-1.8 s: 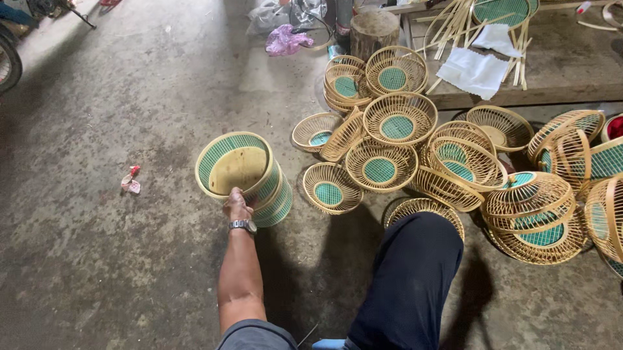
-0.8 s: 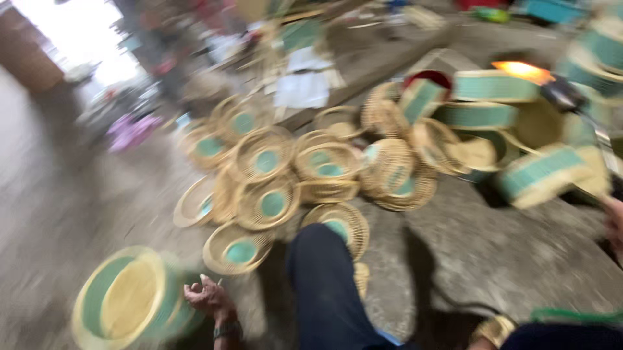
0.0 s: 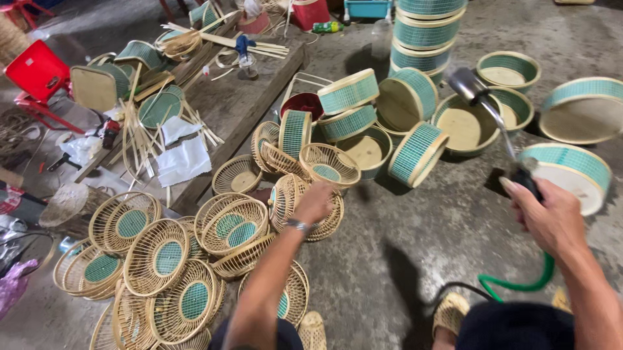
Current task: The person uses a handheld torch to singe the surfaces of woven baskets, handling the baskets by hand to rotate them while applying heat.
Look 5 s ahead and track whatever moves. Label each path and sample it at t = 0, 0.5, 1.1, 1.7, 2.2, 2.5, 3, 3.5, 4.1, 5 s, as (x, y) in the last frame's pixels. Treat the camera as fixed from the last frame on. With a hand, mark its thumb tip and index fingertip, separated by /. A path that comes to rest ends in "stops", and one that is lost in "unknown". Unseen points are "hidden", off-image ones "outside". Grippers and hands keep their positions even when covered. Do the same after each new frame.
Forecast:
handheld gas torch: (504, 136) (491, 154) (485, 152) (515, 161) (508, 171) (489, 175) (452, 193) (436, 235) (408, 223) (374, 223)
shallow open-weave basket with teal center: (329, 166) (321, 178) (216, 218) stops
round teal-sided basket with wooden base: (419, 155) (419, 155) (419, 155) (424, 152) (416, 160) (407, 197) (370, 247) stops
left hand: (336, 206)/(333, 182) (310, 201)/(311, 197) (315, 213)/(314, 198) (433, 183)/(399, 151) (416, 180)/(383, 158) (391, 208)/(388, 206) (352, 253)/(344, 256) (309, 221)/(305, 210) (270, 206)/(259, 189) (268, 204)/(256, 186)
right hand: (510, 187)/(514, 203) (512, 208)/(516, 215) (502, 208)/(506, 222) (528, 217)/(532, 227) (523, 224)/(530, 233) (510, 223)/(522, 234) (476, 230)/(493, 238) (462, 260)/(465, 250) (420, 237)/(432, 235) (384, 243)/(394, 240)

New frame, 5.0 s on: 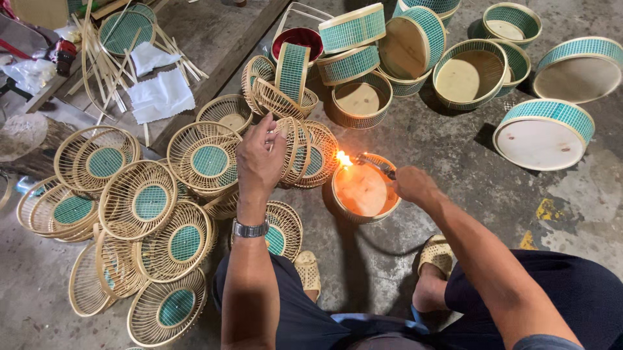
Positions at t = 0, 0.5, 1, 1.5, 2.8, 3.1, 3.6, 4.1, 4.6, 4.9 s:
handheld gas torch: (378, 165) (363, 182) (364, 196) (373, 214) (423, 210) (395, 221) (425, 192) (417, 174) (421, 179) (398, 172)
right hand: (387, 184)/(396, 182) (378, 199)/(390, 197) (384, 215)/(393, 211) (400, 231)/(407, 227) (437, 231)/(447, 226) (418, 238)/(429, 234) (441, 210)/(452, 206) (435, 193)/(443, 191) (440, 193)/(444, 192) (414, 189)/(422, 190)

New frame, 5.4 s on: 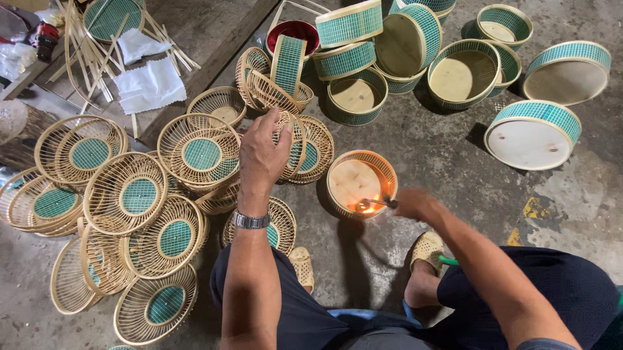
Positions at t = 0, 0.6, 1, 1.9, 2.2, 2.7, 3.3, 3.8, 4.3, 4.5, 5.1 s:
handheld gas torch: (378, 202) (391, 176) (360, 194) (412, 171) (456, 127) (495, 117) (455, 131) (412, 137) (417, 135) (420, 137) (434, 132)
round teal-sided basket with wooden base: (362, 184) (362, 184) (362, 184) (362, 184) (362, 184) (353, 209) (332, 160) (285, 137) (279, 134) (275, 131) (279, 137)
left hand: (288, 126)/(275, 106) (287, 127)/(274, 107) (292, 129)/(279, 109) (329, 170)/(320, 163) (362, 227)/(364, 198) (351, 242)/(349, 236) (322, 140)/(321, 144) (230, 112)/(238, 137) (216, 108)/(227, 133) (211, 107)/(221, 134) (208, 107)/(219, 123)
right hand: (389, 213)/(394, 205) (402, 180)/(402, 184) (374, 207)/(380, 201) (427, 192)/(437, 192) (474, 168)/(488, 171) (508, 164)/(518, 163) (478, 166)/(487, 170) (448, 171)/(461, 168) (457, 168)/(477, 167) (460, 172)/(477, 169) (476, 166)/(487, 158)

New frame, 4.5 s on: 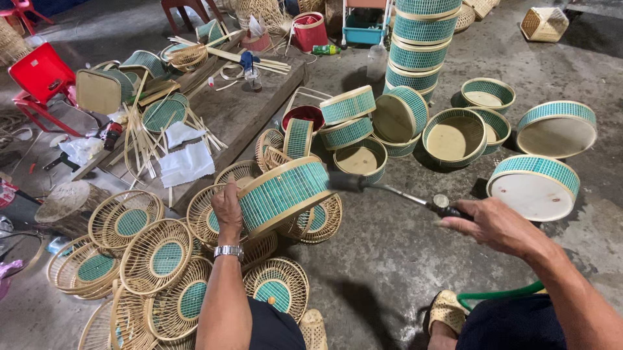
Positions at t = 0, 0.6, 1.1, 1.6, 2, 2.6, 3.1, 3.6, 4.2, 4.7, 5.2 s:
handheld gas torch: (403, 195) (413, 191) (415, 189) (409, 192) (402, 192) (387, 215) (387, 198) (376, 181) (346, 179) (344, 197) (351, 194)
round teal-sided basket with wooden base: (284, 196) (288, 201) (280, 196) (268, 184) (268, 172) (276, 175) (287, 182) (291, 186) (274, 176) (269, 175) (256, 182)
left hand: (231, 180)/(238, 201) (229, 180)/(238, 193) (223, 188)/(239, 184) (224, 188)/(234, 179) (227, 183)/(238, 175) (224, 188)/(240, 178) (238, 181)/(238, 174) (261, 181)/(275, 180) (271, 178)/(281, 178) (245, 182)/(252, 171) (217, 192)/(225, 178)
right hand: (440, 224)/(459, 221) (451, 218)/(465, 211) (453, 219)/(466, 206) (443, 219)/(456, 208) (434, 225)/(446, 219) (419, 242)/(431, 243) (411, 230)/(427, 235) (400, 212)/(411, 209) (371, 202)/(395, 202) (370, 222)/(391, 220) (375, 226)/(390, 227)

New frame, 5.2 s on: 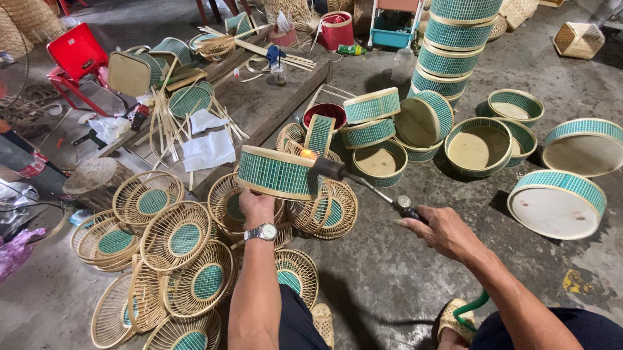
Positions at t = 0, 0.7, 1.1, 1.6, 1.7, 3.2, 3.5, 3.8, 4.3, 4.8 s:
handheld gas torch: (378, 192) (407, 199) (435, 192) (402, 188) (387, 205) hidden hidden hidden (454, 143) (516, 149)
round teal-sided basket with wooden base: (279, 173) (286, 157) (304, 180) (311, 189) (307, 190) outside outside outside outside hidden
left hand: (241, 179)/(250, 166) (244, 186)/(254, 172) (248, 173)/(257, 167) (290, 173)/(294, 171) (279, 173)/(285, 171) outside outside outside (234, 330)/(246, 312) (272, 281)/(282, 271)
right hand: (401, 226)/(414, 229) (436, 227)/(449, 243) (467, 220)/(480, 242) (433, 216)/(443, 226) (420, 230)/(432, 232) unknown

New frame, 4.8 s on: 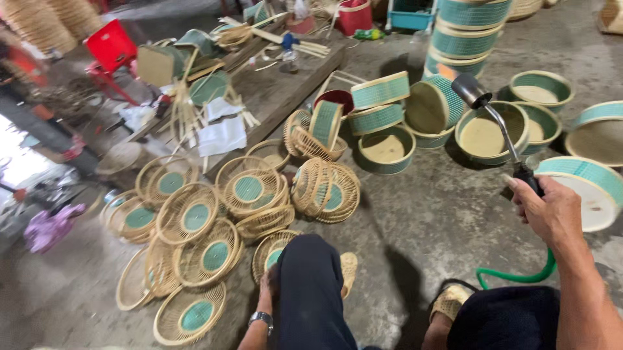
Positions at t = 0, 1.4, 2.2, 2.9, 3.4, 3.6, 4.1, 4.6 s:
handheld gas torch: (504, 134) (527, 183) (542, 141) (520, 138) (505, 140) (452, 157) (458, 151) (475, 149)
round teal-sided basket with wooden base: (325, 123) (343, 137) (445, 194) (440, 210) (409, 175) (395, 164) (386, 159) (388, 152)
left hand: (269, 260)/(281, 252) (354, 160)/(344, 150) (440, 229)/(443, 222) (397, 185)/(390, 184) (378, 178)/(379, 172) (369, 173)/(362, 157) (361, 168)/(344, 148) (359, 163)/(356, 145)
right hand: (510, 181)/(516, 195) (543, 233)/(554, 235) (514, 176)/(532, 199) (505, 190)/(520, 193) (514, 184)/(520, 201) (470, 191)/(484, 197) (473, 184)/(495, 195) (492, 186)/(514, 199)

